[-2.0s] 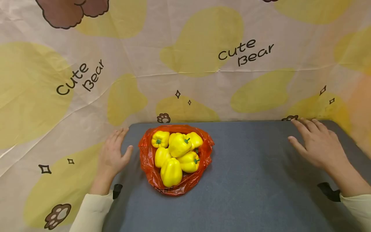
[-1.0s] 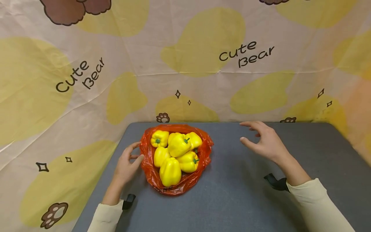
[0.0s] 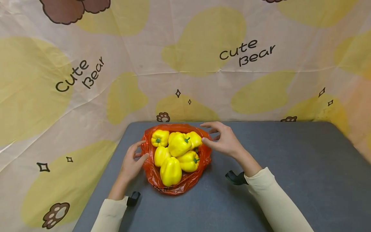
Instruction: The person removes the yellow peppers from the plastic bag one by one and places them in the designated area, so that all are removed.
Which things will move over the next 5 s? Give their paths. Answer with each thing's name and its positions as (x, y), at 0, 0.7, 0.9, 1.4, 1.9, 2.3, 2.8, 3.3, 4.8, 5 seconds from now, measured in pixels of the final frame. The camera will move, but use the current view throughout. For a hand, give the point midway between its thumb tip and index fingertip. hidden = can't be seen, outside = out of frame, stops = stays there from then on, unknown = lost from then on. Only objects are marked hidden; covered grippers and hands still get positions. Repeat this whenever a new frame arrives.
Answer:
yellow bell pepper: (179, 144) (179, 144) (179, 144) (179, 144) (179, 144) (179, 145) (181, 142) (186, 138) (223, 125) (226, 126)
right hand: (199, 134) (181, 137) (179, 139) (177, 141) (176, 141) (176, 141) (179, 139) (185, 134) (225, 121) (229, 123)

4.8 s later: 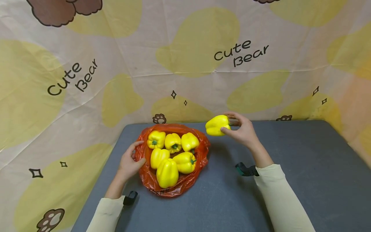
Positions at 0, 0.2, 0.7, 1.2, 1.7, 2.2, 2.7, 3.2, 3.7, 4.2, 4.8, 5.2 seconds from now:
yellow bell pepper: (218, 126) (222, 127) (225, 132) (226, 136) stops
right hand: (220, 122) (225, 123) (228, 128) (228, 131) (228, 133) (229, 134) (230, 133) (231, 132) (232, 131) (228, 129) (210, 134) (196, 138)

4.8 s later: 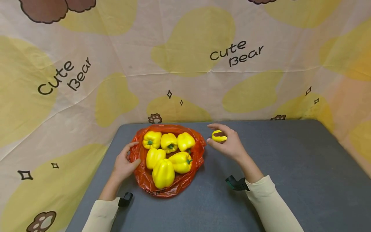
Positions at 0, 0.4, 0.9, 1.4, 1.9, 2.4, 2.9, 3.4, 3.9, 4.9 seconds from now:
right hand: (206, 134) (192, 138) (179, 145) (167, 155) (161, 160) (157, 165) (155, 169) (155, 171) (155, 172) (157, 167)

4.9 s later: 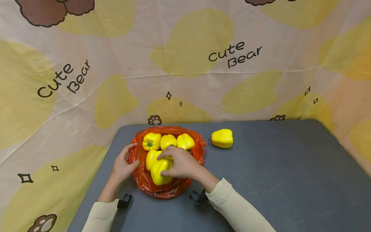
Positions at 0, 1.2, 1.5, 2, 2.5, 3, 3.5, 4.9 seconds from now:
yellow bell pepper: (162, 171) (176, 149) (183, 143) (195, 136) (208, 131) (223, 127) (236, 127) (248, 135)
right hand: (157, 168) (175, 146) (183, 139) (196, 132) (210, 127) (226, 122) (239, 122) (252, 130)

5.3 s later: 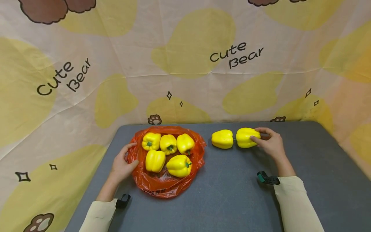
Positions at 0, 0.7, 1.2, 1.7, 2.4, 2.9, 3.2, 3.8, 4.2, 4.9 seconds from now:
right hand: (252, 133) (251, 135) (251, 135) (252, 134) (248, 129) (239, 128) (232, 129) (215, 131) (201, 137) (189, 144)

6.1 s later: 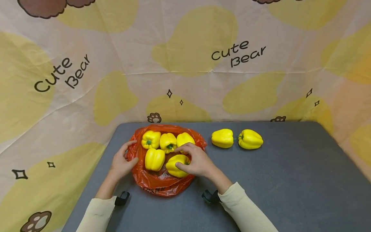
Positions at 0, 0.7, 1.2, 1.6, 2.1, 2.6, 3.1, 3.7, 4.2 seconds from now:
yellow bell pepper: (178, 166) (177, 166) (176, 166) (176, 166) (177, 160) (187, 152) (199, 147) (210, 146) (216, 151)
right hand: (173, 159) (172, 163) (172, 164) (172, 163) (174, 157) (184, 149) (197, 143) (209, 142) (215, 147)

